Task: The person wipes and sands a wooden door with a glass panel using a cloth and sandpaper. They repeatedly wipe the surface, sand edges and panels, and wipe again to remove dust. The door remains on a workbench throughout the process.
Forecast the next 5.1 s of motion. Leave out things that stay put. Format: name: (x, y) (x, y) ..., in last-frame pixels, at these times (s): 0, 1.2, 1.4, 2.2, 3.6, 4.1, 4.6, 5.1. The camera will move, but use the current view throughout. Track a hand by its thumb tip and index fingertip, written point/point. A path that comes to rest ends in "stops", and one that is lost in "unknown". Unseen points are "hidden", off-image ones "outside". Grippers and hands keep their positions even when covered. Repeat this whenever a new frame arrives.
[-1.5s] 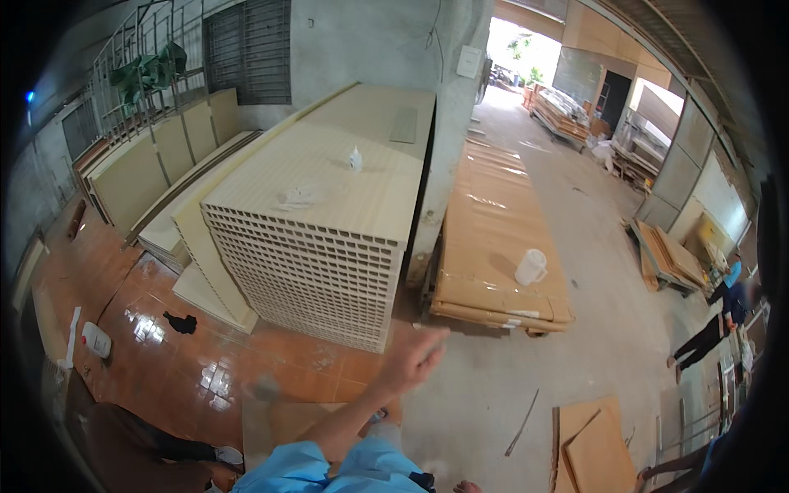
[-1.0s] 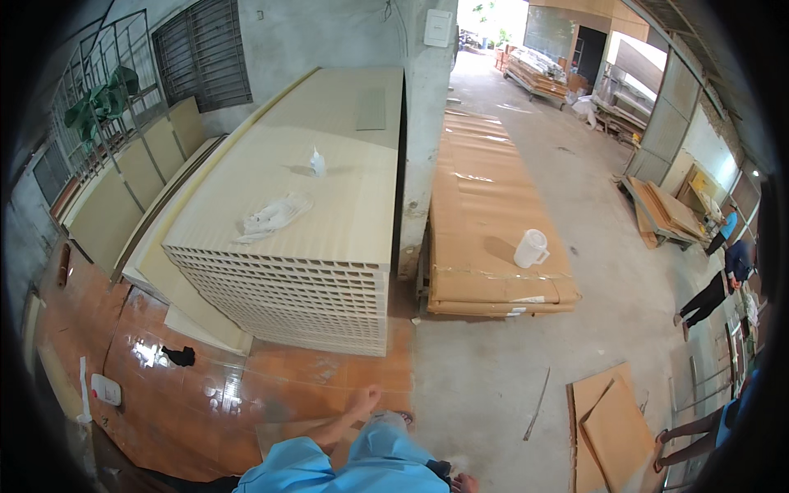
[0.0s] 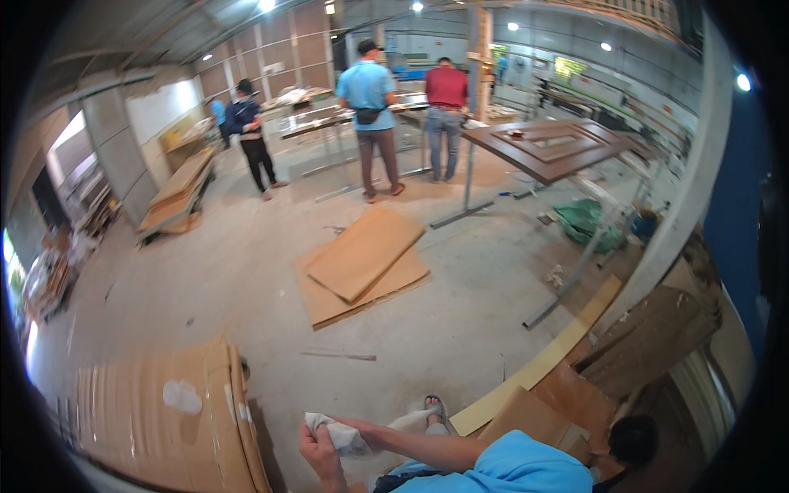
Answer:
white cloth rag: (335, 434) (492, 163) (476, 150) (458, 125) (536, 148) (521, 146) stops
small folded sandpaper strip: hidden (488, 138) (488, 138) (483, 139) hidden (543, 189) (544, 190) (555, 201)
left hand: (321, 427)/(322, 423) (487, 183)/(485, 182) (469, 168)/(470, 169) (448, 134)/(446, 134) (529, 164)/(535, 164) (505, 150)/(514, 147) (508, 150)/(515, 144) (535, 186)/(546, 185)
right hand: (323, 418)/(309, 429) (492, 187)/(483, 188) (476, 167)/(475, 168) (486, 146)/(487, 144) (523, 189)/(526, 194) (539, 188)/(545, 198) (539, 192)/(544, 194) (559, 206)/(559, 208)

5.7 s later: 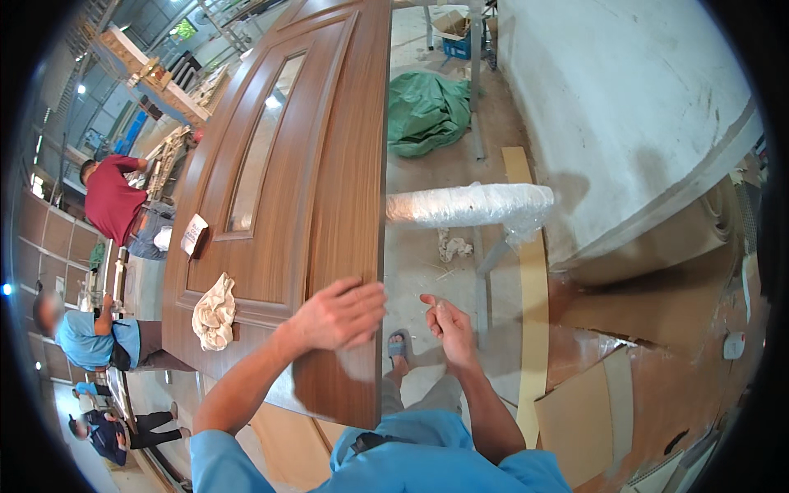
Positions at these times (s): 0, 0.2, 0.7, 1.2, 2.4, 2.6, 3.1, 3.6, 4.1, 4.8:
white cloth rag: (215, 313) (215, 313) (215, 313) (215, 313) (247, 314) (245, 312) (246, 312) (250, 320) (256, 326) (294, 343)
small folded sandpaper strip: (435, 308) (437, 302) (380, 212) hidden (380, 242) (377, 273) (374, 268) (373, 225) (373, 186) (373, 160)
left hand: (372, 326)/(379, 312) (374, 279)/(382, 259) (372, 370)/(357, 342) (307, 365)/(289, 347) (252, 331)/(231, 319) (248, 330)/(229, 316) (246, 330)/(229, 316) (252, 339)/(238, 325) (260, 345)/(251, 335) (305, 370)/(289, 344)
right hand: (437, 303)/(422, 298) (430, 290)/(419, 281) (385, 219)/(379, 205) (377, 317)/(368, 312) (386, 253)/(382, 242) (382, 282)/(375, 273) (382, 289)/(374, 281) (383, 410)/(373, 408) (378, 195)/(377, 184) (379, 360)/(368, 356)

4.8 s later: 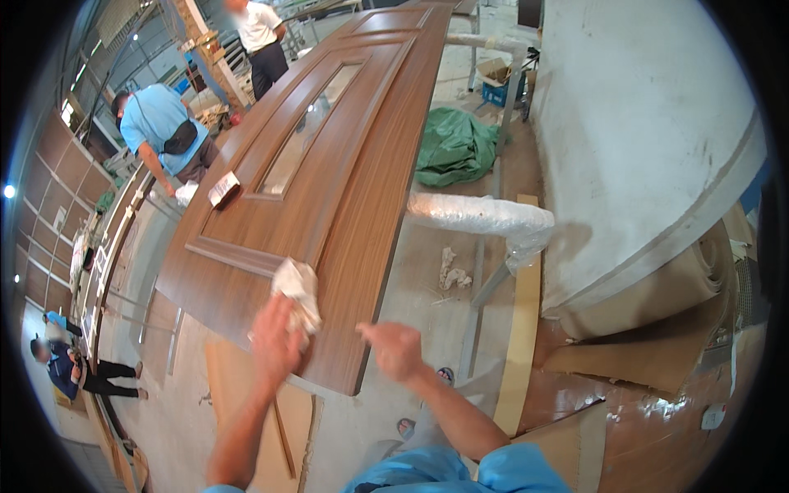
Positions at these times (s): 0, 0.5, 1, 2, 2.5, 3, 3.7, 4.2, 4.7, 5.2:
white cloth rag: (296, 297) (363, 270) (362, 179) (381, 136) (374, 135) (347, 160) (259, 326) (369, 189) (399, 150) (281, 454)
small folded sandpaper strip: (405, 162) (408, 148) hidden hidden (426, 104) (395, 198) (460, 262) (505, 309) (512, 194) (468, 158)
left hand: (296, 332)/(289, 301) (351, 309)/(352, 280) (351, 226)/(340, 208) (367, 178)/(354, 165) (342, 167)/(338, 155) (314, 158)/(320, 154) (229, 321)/(242, 305) (402, 221)/(404, 187) (421, 196)/(416, 171) (295, 464)/(287, 459)
right hand: (370, 335)/(362, 327) (411, 149)/(411, 147) (426, 110)/(425, 111) (426, 111)/(426, 109) (428, 109)/(423, 102) (405, 207)/(397, 193) (374, 434)/(364, 430) (500, 306)/(496, 304) (513, 189)/(510, 204) (472, 161)/(467, 168)

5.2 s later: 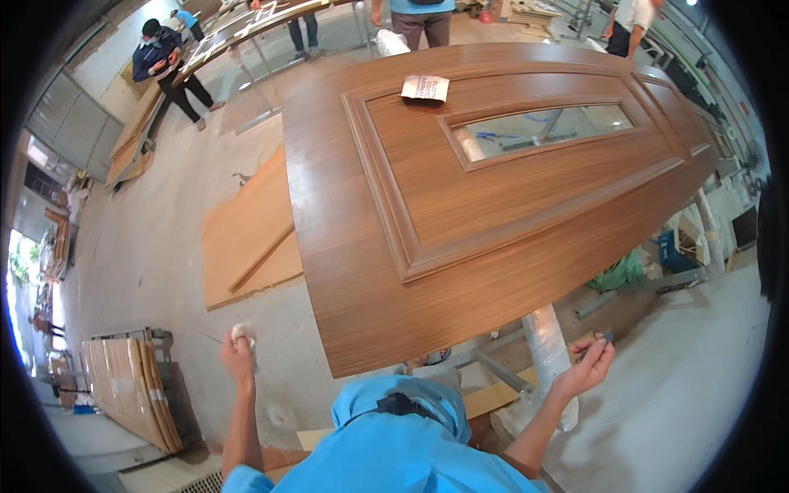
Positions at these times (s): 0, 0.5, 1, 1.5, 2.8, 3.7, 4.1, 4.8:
white cloth rag: (243, 334) (436, 250) (387, 280) (394, 323) (340, 251) (292, 129) (285, 111) (321, 79)
small folded sandpaper strip: (604, 336) (559, 341) (560, 338) (563, 340) (491, 429) (411, 478) (309, 422) (311, 330)
left hand: (244, 338)/(242, 327) (399, 303)/(417, 280) (379, 299)/(377, 276) (400, 351)/(405, 324) (336, 284)/(352, 264) (299, 107)/(305, 116) (286, 114)/(296, 118) (308, 87)/(326, 79)
right hand: (602, 344)/(594, 339) (560, 344)/(552, 343) (561, 340)/(552, 343) (561, 344)/(551, 346) (500, 431)/(497, 424) (417, 476)/(419, 467) (315, 423)/(319, 420) (287, 307)/(296, 317)

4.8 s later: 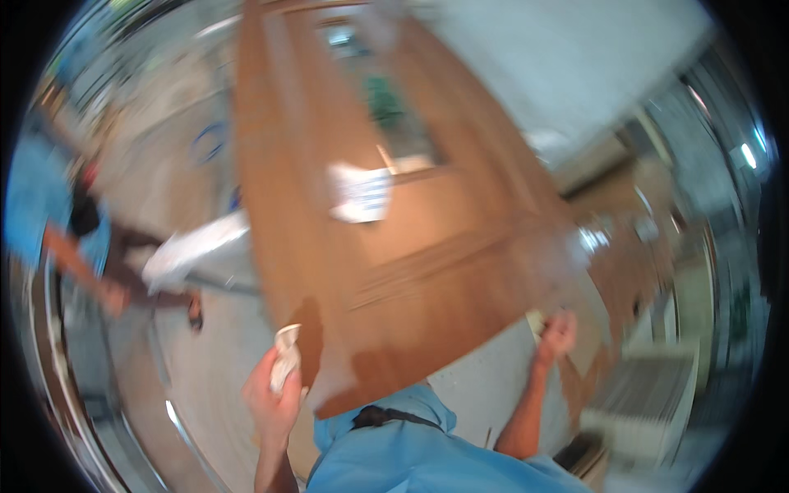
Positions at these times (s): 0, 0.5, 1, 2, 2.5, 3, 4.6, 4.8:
white cloth rag: (286, 357) (411, 330) (430, 323) (398, 319) (310, 362) (130, 458) outside (228, 489)
small folded sandpaper strip: (568, 288) (530, 297) (577, 256) hidden hidden hidden hidden hidden
left hand: (306, 377)/(286, 350) (437, 360)/(449, 330) (443, 347)/(451, 316) (420, 333)/(412, 314) (277, 368)/(273, 354) (122, 465)/(114, 467) outside (230, 479)/(236, 481)
right hand: (559, 314)/(559, 307) (528, 304)/(534, 296) (574, 262)/(575, 257) (568, 256)/(571, 250) unknown

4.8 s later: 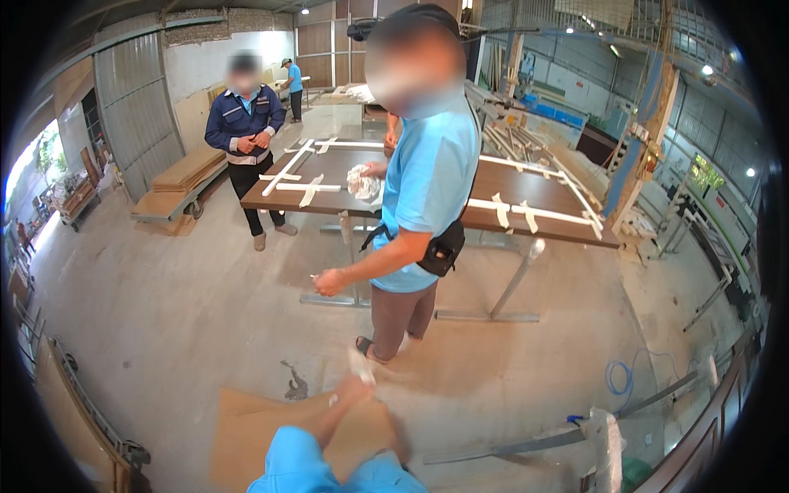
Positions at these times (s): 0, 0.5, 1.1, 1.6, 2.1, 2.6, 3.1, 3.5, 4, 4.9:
white cloth rag: (359, 369) (393, 452) (370, 473) (359, 450) (310, 311) (285, 285) (335, 364) (392, 434) (436, 425) (386, 475)
small thin metal blade: (316, 277) (316, 277) (316, 277) (316, 277) (316, 277) (316, 277) (316, 277) (316, 277) (437, 393) hidden
left hand: (374, 384)/(364, 382) (403, 434)/(404, 443) (375, 484)/(370, 471) (378, 438)/(373, 444) (315, 275)/(315, 286) (289, 259)/(291, 257) (334, 326)/(337, 323) (409, 423)/(413, 416) (457, 394)/(460, 404) (414, 488)/(416, 487)

